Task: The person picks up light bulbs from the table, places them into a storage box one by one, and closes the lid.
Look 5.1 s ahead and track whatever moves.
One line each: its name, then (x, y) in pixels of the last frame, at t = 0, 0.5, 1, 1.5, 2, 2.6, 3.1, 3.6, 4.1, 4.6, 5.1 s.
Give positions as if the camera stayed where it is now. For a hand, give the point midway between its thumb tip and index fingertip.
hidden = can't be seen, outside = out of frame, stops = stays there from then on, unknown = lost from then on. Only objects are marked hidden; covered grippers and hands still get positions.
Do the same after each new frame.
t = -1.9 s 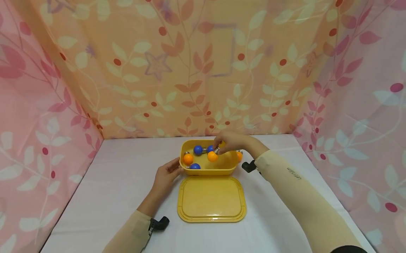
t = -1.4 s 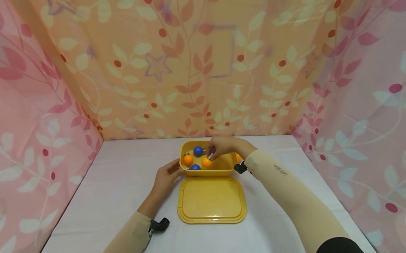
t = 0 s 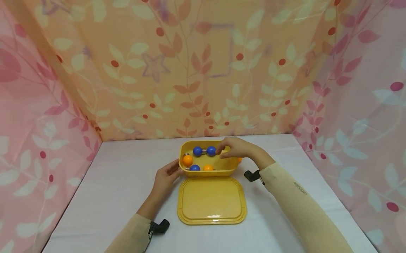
orange light bulb: (240, 160) (240, 160) (240, 160) (240, 157) (242, 161) (248, 157) (248, 149) (237, 149) (228, 150) (221, 154) (219, 159)
right hand: (218, 157) (234, 146) (242, 146) (241, 152) (243, 161) (252, 157) (251, 150) (240, 148) (230, 149) (222, 152) (220, 157)

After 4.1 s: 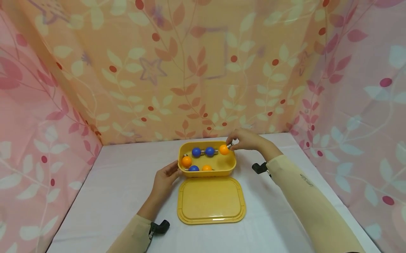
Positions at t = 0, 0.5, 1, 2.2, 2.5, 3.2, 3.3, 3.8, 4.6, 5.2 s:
orange light bulb: (225, 150) (218, 154) (217, 159) (222, 155) stops
left hand: (179, 166) (179, 166) (179, 166) (178, 167) (178, 167) (174, 177) (173, 180) (173, 190) (178, 203) (179, 201)
right hand: (227, 148) (220, 152) (218, 157) (236, 157) (240, 160) (244, 171) (244, 174) (246, 185) (242, 198) (241, 197)

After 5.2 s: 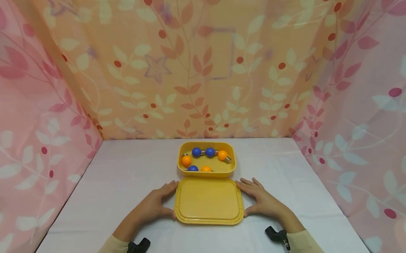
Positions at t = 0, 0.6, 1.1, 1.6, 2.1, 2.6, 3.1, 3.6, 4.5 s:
yellow plastic box lid: (209, 201) (209, 196) (209, 194) (208, 187) (207, 174) (208, 160) (206, 153) (208, 154) (210, 157)
left hand: (177, 200) (173, 194) (172, 192) (170, 184) (170, 175) (173, 168) (171, 162) (174, 162) (176, 165)
right hand: (240, 200) (241, 196) (242, 193) (241, 186) (239, 176) (240, 168) (240, 158) (242, 157) (243, 163)

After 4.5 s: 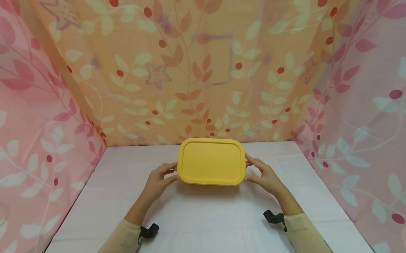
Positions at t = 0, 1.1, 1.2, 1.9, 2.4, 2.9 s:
right hand: (245, 167) (240, 165) (240, 164) (236, 164) stops

